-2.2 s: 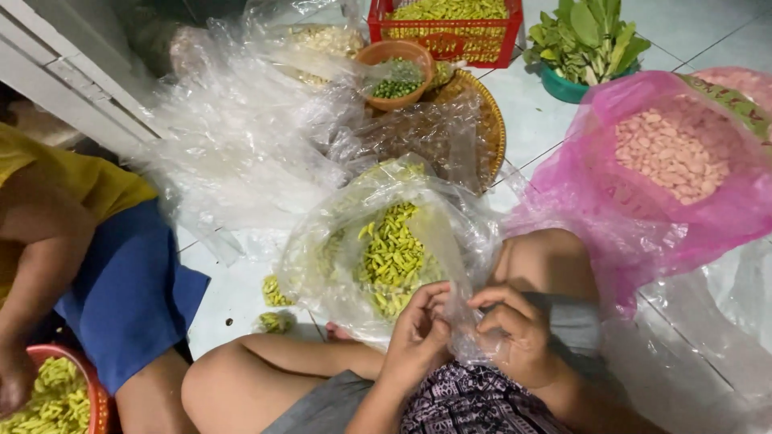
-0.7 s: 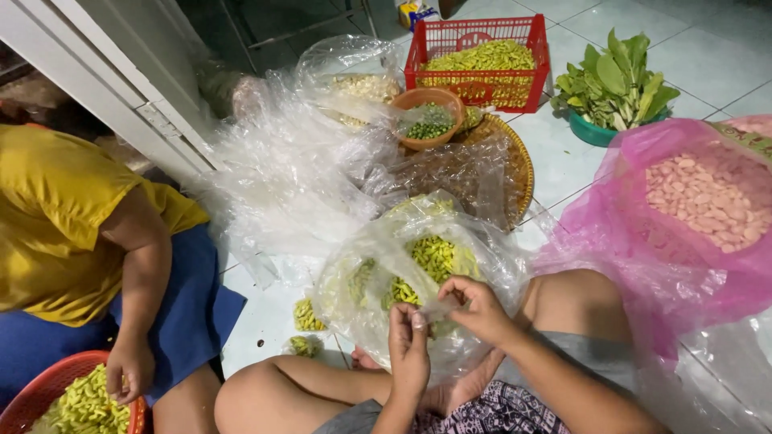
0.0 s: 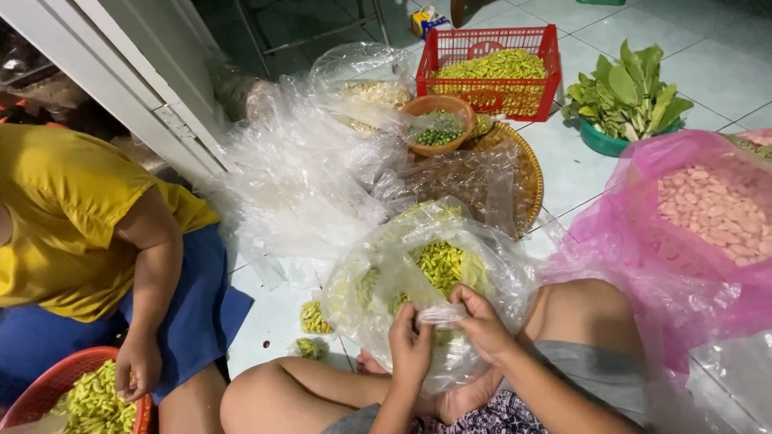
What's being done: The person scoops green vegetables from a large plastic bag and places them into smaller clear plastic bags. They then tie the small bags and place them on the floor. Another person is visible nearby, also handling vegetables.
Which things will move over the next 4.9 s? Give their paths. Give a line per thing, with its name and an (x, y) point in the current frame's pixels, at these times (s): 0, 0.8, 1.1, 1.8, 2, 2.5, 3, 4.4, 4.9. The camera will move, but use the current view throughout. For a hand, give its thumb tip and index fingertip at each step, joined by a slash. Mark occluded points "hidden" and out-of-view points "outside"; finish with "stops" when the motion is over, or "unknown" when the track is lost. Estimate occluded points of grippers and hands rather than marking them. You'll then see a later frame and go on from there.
small clear plastic bag: (439, 317) (438, 317) (422, 324) (411, 305) (379, 286) (389, 271) (379, 274) (430, 283) (430, 281)
handful of green chilies: hidden hidden hidden hidden hidden hidden (419, 292) (451, 245) (446, 255)
left hand: (426, 317)/(422, 328) (434, 323)/(434, 318) (408, 309)/(402, 310) (420, 331)/(418, 331) (390, 310)/(395, 296) (398, 293)/(401, 282) (385, 290)/(387, 290) (427, 301)/(439, 293) (440, 297)/(445, 295)
right hand: (449, 315)/(452, 306) (450, 304)/(448, 299) (438, 338)/(434, 333) (428, 260)/(406, 258) (432, 267)/(410, 274) (402, 288)/(409, 266) (407, 303)/(416, 277) (459, 218)/(442, 223) (456, 228)/(440, 236)

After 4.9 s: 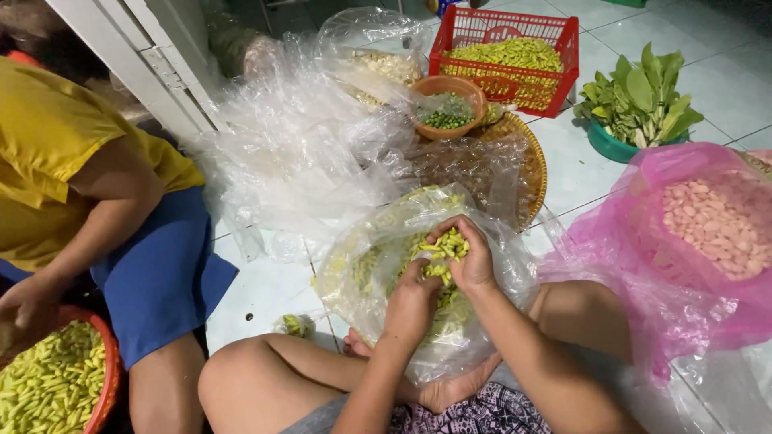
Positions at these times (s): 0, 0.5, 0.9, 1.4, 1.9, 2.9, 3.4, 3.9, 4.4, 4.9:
small clear plastic bag: (429, 272) (430, 271) (428, 272) (427, 275) (432, 276) (405, 270) (406, 267) (425, 261) stops
handful of green chilies: (449, 247) (435, 264) hidden hidden hidden hidden hidden hidden hidden hidden
handful of green chilies: hidden hidden hidden hidden hidden hidden (446, 260) (464, 227) (449, 231) (432, 254)
left hand: (438, 289)/(443, 288) (441, 288)/(444, 283) (437, 288)/(438, 284) (434, 294)/(435, 290) (435, 300)/(430, 299) (418, 286)/(417, 283) (416, 284)/(413, 284) (432, 280)/(427, 278) (438, 273)/(436, 275) (439, 279)/(434, 279)
right hand: (463, 220)/(444, 227) (437, 234)/(420, 245) (424, 273)/(425, 255) (431, 264)/(426, 258) (442, 270)/(444, 259) (418, 292)/(421, 273) (443, 236)/(430, 248) (474, 200)/(458, 202) (456, 202)/(443, 202) (458, 206)/(426, 222)

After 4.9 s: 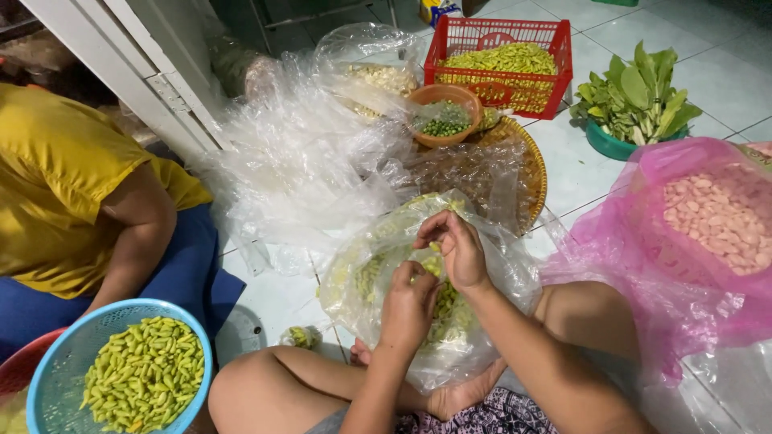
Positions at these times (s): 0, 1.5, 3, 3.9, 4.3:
small clear plastic bag: (426, 265) (420, 264) (430, 288) (457, 384) (433, 377)
left hand: (440, 286)/(435, 286) (426, 285)/(423, 285) (438, 295)/(432, 266) (459, 374)/(464, 397) (440, 355)/(448, 342)
right hand: (454, 213)/(424, 230) (461, 225)/(454, 235) (421, 265)/(421, 273) (441, 300)/(444, 298) (425, 369)/(409, 311)

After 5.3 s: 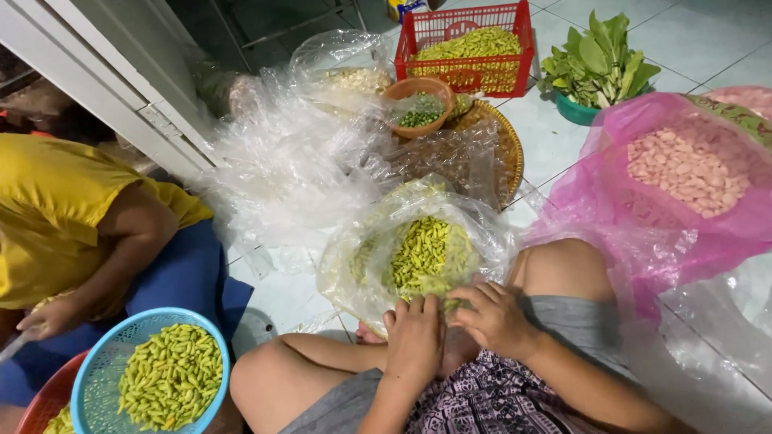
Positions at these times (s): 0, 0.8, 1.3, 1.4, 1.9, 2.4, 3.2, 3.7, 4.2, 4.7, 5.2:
small clear plastic bag: (449, 309) (449, 321) (447, 325) (446, 328) (452, 328) (458, 340) (454, 338) (448, 340) (427, 345) (312, 308) (336, 315)
small clear plastic bag: hidden hidden hidden hidden hidden hidden hidden hidden hidden (642, 314) (533, 279)
left hand: (443, 316)/(436, 313) (448, 335)/(442, 325) (434, 313)/(432, 310) (432, 313)/(433, 306) (433, 314)/(433, 307) (445, 328)/(444, 332) (450, 324)/(444, 322) (441, 329)/(440, 328) (390, 326)/(391, 330) (289, 301)/(281, 298) (437, 326)/(435, 293)
right hand: (449, 318)/(458, 315) (443, 306)/(437, 308) (439, 305)/(436, 299) (438, 320)/(435, 306) (446, 311)/(447, 293) (443, 322)/(441, 309) (452, 318)/(455, 304) (442, 320)/(430, 317) (443, 336)/(425, 314) (600, 305)/(629, 282) (547, 288)/(544, 279)

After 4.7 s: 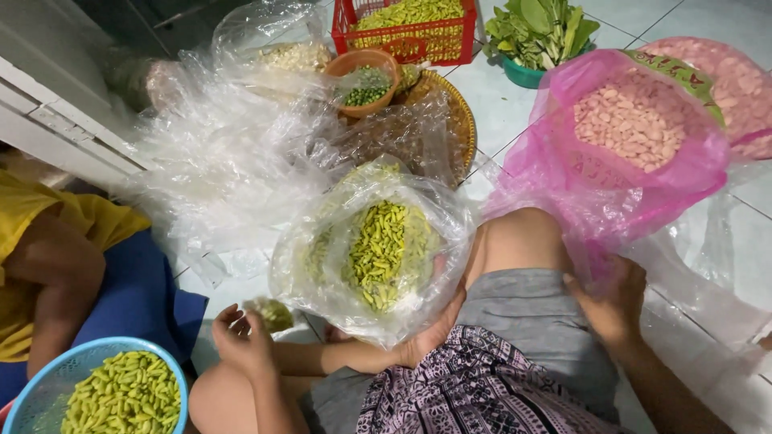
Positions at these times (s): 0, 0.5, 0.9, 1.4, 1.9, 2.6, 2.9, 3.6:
small clear plastic bag: (271, 316) (295, 323) stops
small clear plastic bag: (600, 275) (495, 255) (423, 292) (418, 299) (415, 302) stops
left hand: (245, 312)/(236, 310) (400, 325)/(396, 287) (430, 313)/(427, 313) (418, 324)/(422, 316) (426, 333)/(423, 327) (398, 313)/(399, 305) (415, 322)/(407, 325) (409, 312)/(404, 312)
right hand: (561, 271)/(586, 245) (509, 261)/(506, 253) (420, 325)/(431, 296) (430, 298)/(428, 300) (434, 298)/(435, 300) (421, 310)/(415, 295) (434, 291)/(439, 292) (420, 286)/(415, 278)

